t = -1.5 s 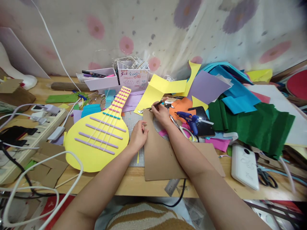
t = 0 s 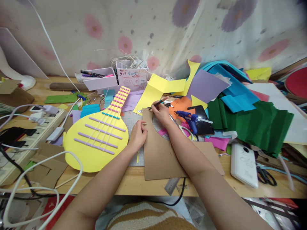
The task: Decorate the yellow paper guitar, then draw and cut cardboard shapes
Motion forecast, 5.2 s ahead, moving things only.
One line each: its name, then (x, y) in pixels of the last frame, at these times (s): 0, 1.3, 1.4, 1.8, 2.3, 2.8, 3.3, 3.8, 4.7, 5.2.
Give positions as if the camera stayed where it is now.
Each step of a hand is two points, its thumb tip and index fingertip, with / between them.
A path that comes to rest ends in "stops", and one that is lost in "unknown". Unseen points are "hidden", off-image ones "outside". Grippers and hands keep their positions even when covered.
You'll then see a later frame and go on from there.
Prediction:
black marker pen: (158, 103) (159, 103) (159, 103) (159, 103) (158, 104) (153, 107) stops
right hand: (153, 106)/(152, 107) (154, 106)/(154, 107) (154, 106)/(154, 107) (154, 106)/(154, 107) (153, 106)/(153, 108) (148, 109)/(148, 109) stops

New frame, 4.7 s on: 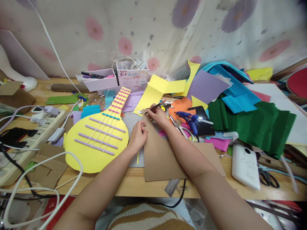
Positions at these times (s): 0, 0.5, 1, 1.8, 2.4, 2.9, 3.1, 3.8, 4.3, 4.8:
black marker pen: (153, 109) (153, 109) (153, 112) (152, 114) (162, 106) (158, 109) (157, 110) stops
left hand: (146, 130)/(146, 124) (146, 130)/(146, 124) (144, 125)/(143, 121) (146, 124)/(146, 132) (147, 128)/(144, 127) (146, 130)/(143, 124) stops
right hand: (148, 110)/(150, 112) (148, 110)/(150, 112) (151, 117)/(155, 119) (144, 124)/(145, 124) (156, 103)/(157, 106) (149, 109)/(152, 111) (149, 109)/(152, 111) stops

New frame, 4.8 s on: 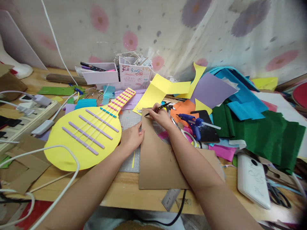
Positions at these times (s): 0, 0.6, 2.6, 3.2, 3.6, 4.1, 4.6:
brown cardboard sheet with curved cutout: (160, 162) (159, 161) (182, 76) (163, 98) (163, 97) (164, 99) (164, 100)
black marker pen: (157, 109) (157, 109) (152, 127) (165, 125) (159, 129) stops
right hand: (150, 111)/(153, 112) (150, 110)/(153, 112) (149, 123)/(142, 125) (154, 120)/(154, 120) (148, 125)/(149, 128) (146, 129)/(147, 130) (147, 129)/(149, 131)

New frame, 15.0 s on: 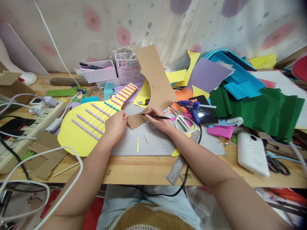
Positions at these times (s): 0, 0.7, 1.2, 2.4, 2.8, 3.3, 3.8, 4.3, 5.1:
black marker pen: (156, 116) (157, 116) (157, 116) (159, 116) (159, 117) (158, 119) (158, 119) (157, 120) (155, 122)
right hand: (146, 115)/(148, 117) (146, 115)/(147, 116) (146, 115)/(148, 117) (148, 118)/(150, 118) (148, 118)/(151, 119) (148, 121)/(150, 121) (148, 121)/(150, 122) (148, 122)/(149, 123) (145, 125)/(147, 126)

